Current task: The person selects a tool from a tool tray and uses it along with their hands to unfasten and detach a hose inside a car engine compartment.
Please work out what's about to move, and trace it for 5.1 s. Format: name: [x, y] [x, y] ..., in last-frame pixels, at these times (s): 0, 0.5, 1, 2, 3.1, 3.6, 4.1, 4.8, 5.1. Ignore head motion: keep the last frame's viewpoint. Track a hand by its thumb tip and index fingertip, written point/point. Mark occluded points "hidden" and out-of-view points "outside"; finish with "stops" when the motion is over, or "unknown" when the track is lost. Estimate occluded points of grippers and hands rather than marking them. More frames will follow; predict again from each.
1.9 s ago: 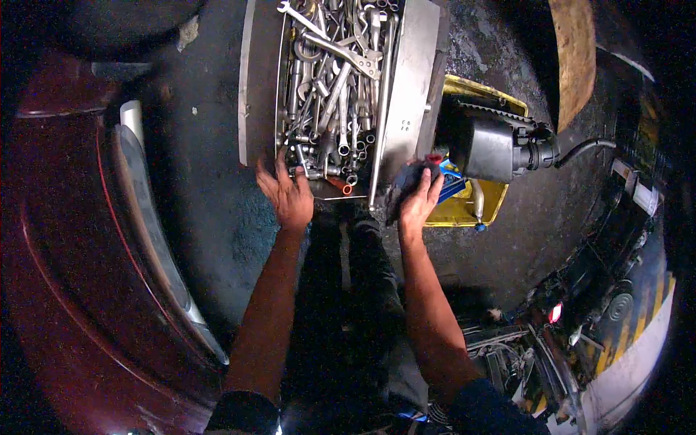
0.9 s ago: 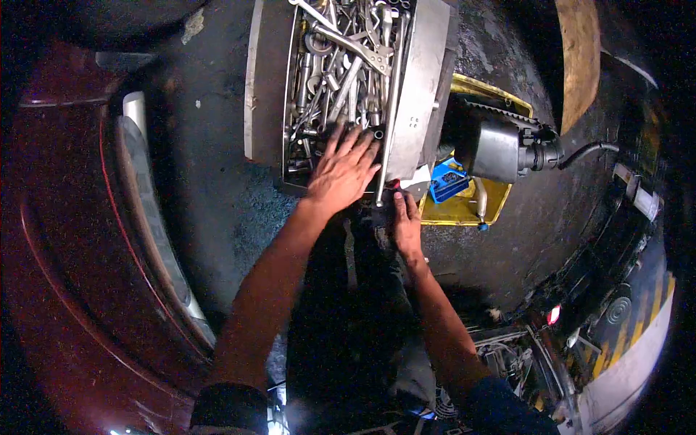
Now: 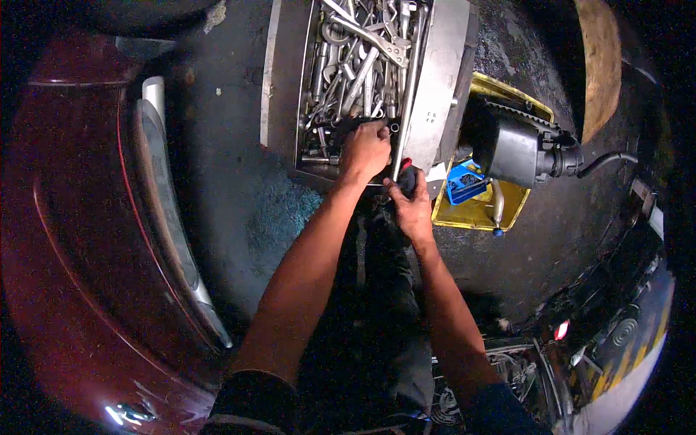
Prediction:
red and black cap: [406, 181] [407, 182] [409, 180] [406, 181] [406, 179] [406, 179] [393, 173] [408, 146] [419, 114]
long steel breaker bar: [410, 96] [410, 96] [410, 96] [410, 96] [410, 96] [410, 96] [406, 92] [415, 80] [415, 66]
left hand: [383, 129]/[384, 128] [393, 126]/[390, 123] [335, 139]/[337, 136] [322, 174]/[319, 165] [322, 177]/[329, 173] [334, 170]/[333, 165] [341, 156]/[325, 156] [337, 115]/[309, 105] [353, 138]/[337, 121]
right hand: [388, 182]/[405, 172] [389, 182]/[406, 174] [387, 181]/[405, 172] [386, 181]/[403, 172] [386, 181]/[407, 174] [388, 179]/[407, 173] [384, 177]/[402, 169] [396, 150]/[416, 142] [411, 110]/[427, 105]

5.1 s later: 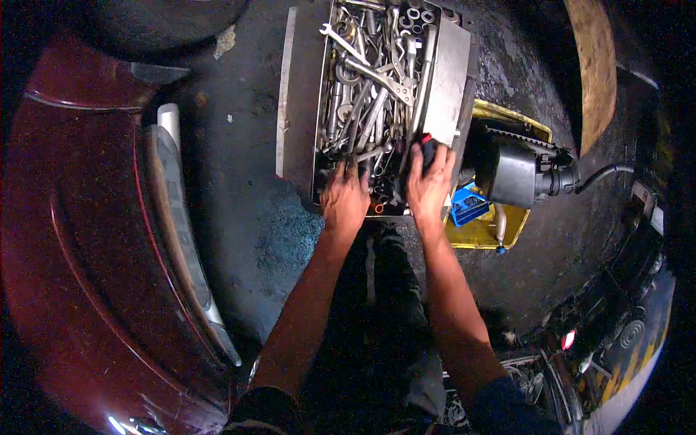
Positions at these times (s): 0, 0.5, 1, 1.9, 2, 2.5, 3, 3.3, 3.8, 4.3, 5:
red and black cap: [426, 152] [426, 108] [428, 106] [428, 104] [428, 105] [427, 104] [431, 101] [433, 100] [429, 102] stops
pile of steel wrenches and sockets: [368, 114] [373, 106] [368, 86] [374, 81] [375, 80] [369, 83] [370, 92] [366, 91] [365, 92] [376, 86] [367, 73]
long steel breaker bar: [421, 103] [430, 75] [430, 75] [430, 75] [430, 75] [430, 75] hidden hidden hidden hidden hidden
left hand: [366, 174]/[351, 158] [373, 78]/[332, 72] [408, 54]/[385, 43] [371, 42]/[341, 48] [382, 39]/[344, 48] [377, 59]/[350, 64] [422, 89]/[375, 74] [417, 84]/[355, 67] [418, 80]/[352, 59] [385, 119]/[331, 114] [365, 70]/[333, 60]
right hand: [419, 149]/[433, 143] [418, 100]/[435, 99] [418, 98]/[434, 96] [422, 97]/[433, 96] [420, 98]/[432, 96] [417, 95]/[430, 98] [413, 99]/[429, 101] [412, 99]/[429, 100] [412, 96]/[429, 96] [416, 96]/[430, 99] [418, 98]/[432, 101]

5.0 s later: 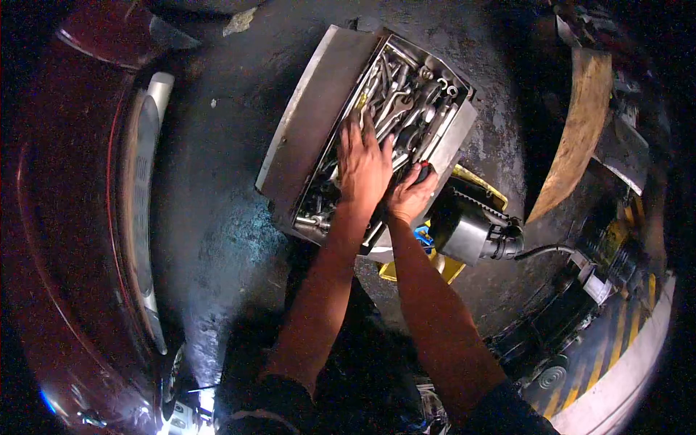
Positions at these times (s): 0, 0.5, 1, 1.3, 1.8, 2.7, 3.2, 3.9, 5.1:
red and black cap: [422, 173] [423, 174] [426, 174] [440, 199] [348, 418] outside outside [501, 422] [504, 410]
pile of steel wrenches and sockets: [381, 125] [394, 139] [382, 142] [375, 145] [375, 145] hidden hidden hidden hidden
left hand: [392, 136]/[366, 112] [403, 78]/[410, 54] [418, 101]/[410, 72] [397, 311]/[409, 280] [374, 343]/[368, 314] outside outside [502, 425]/[497, 421] [501, 414]/[500, 411]
right hand: [417, 165]/[426, 168] [419, 166]/[428, 165] [424, 171]/[435, 170] [442, 198]/[438, 198] [375, 412]/[366, 411] outside outside outside/[485, 434] [495, 417]/[489, 417]

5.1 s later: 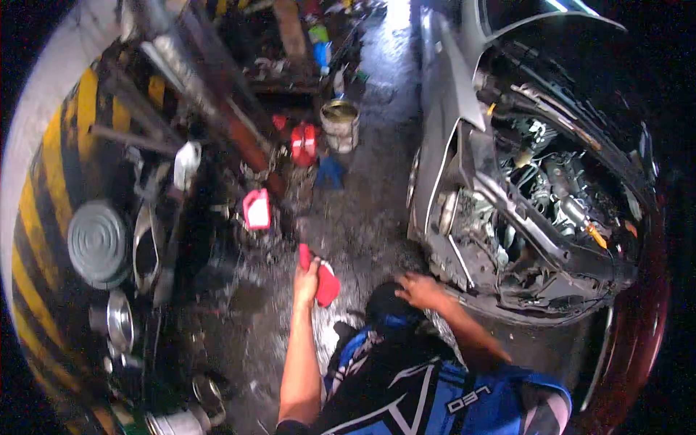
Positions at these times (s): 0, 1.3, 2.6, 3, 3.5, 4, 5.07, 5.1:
red and black cap: [323, 281] [345, 113] [362, 49] [334, 32] [308, 72] [311, 34] [308, 64] [308, 62]
left hand: [318, 259]/[316, 256] [349, 101]/[344, 109] [360, 42]/[359, 48] [326, 32]/[323, 34] [298, 71]/[297, 74] [304, 33]/[300, 36] [299, 61]/[294, 67] [298, 59]/[293, 65]
right hand: [397, 295]/[398, 277] [393, 101]/[398, 101] [383, 30]/[382, 31] [372, 25]/[370, 27] [381, 27]/[379, 30] [364, 25]/[363, 27] [371, 27]/[370, 30] [371, 27]/[370, 30]

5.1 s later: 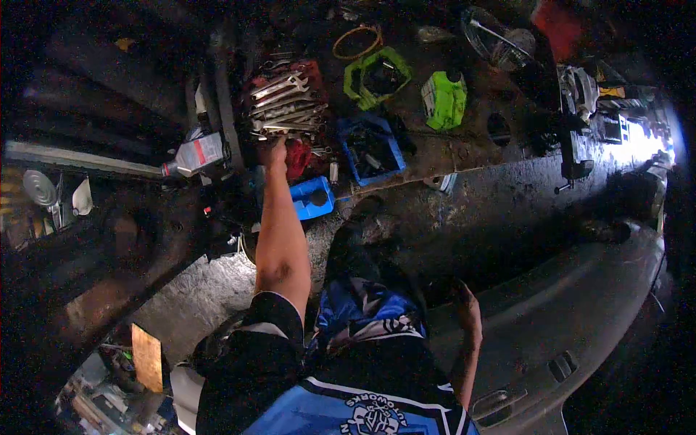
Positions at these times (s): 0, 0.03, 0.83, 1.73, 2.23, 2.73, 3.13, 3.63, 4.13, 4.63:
red and black cap: [295, 159] [294, 159] [287, 167] [451, 274] [393, 283] [333, 285] [294, 308] [283, 350] [257, 381] [173, 361]
screwdriver with yellow and black handle: hidden hidden [257, 148] [473, 255] [416, 284] [356, 301] [338, 285] [266, 331] [225, 350] [159, 321]
left hand: [286, 135]/[272, 135] [284, 134]/[270, 133] [273, 148]/[265, 148] [473, 242]/[460, 233] [377, 258]/[375, 253] [315, 286]/[309, 269] [267, 310]/[272, 305] [265, 355]/[271, 351] [246, 386]/[251, 381] [167, 364]/[172, 361]
right hand: [456, 293]/[458, 282] [455, 293]/[458, 281] [457, 283]/[458, 274] [473, 265]/[478, 244] [417, 293]/[414, 278] [354, 311]/[351, 291] [347, 294]/[343, 281] [267, 333]/[272, 322] [225, 351]/[227, 344] [159, 323]/[163, 318]

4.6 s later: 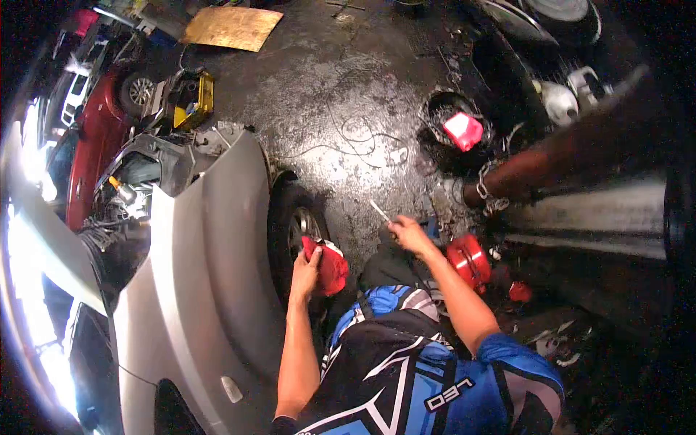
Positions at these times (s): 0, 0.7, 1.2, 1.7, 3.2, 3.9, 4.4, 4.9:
red and black cap: [329, 266] [294, 79] [245, 60] [149, 105] [153, 189] [154, 186] [164, 192] [200, 198]
screwdriver with yellow and black handle: [386, 219] [320, 70] [281, 26] [211, 60] [188, 187] [189, 189] [189, 188] [195, 185]
left hand: [318, 247]/[320, 247] [285, 61]/[292, 70] [233, 53]/[237, 63] [131, 111]/[135, 122] [151, 193]/[152, 199] [151, 191]/[153, 197] [161, 196]/[162, 202] [201, 187]/[200, 193]
right hand: [388, 227]/[390, 226] [322, 69]/[323, 74] [275, 26]/[279, 30] [210, 57]/[212, 62] [188, 184]/[191, 185] [189, 186]/[191, 188] [190, 185]/[190, 187] [196, 183]/[197, 182]

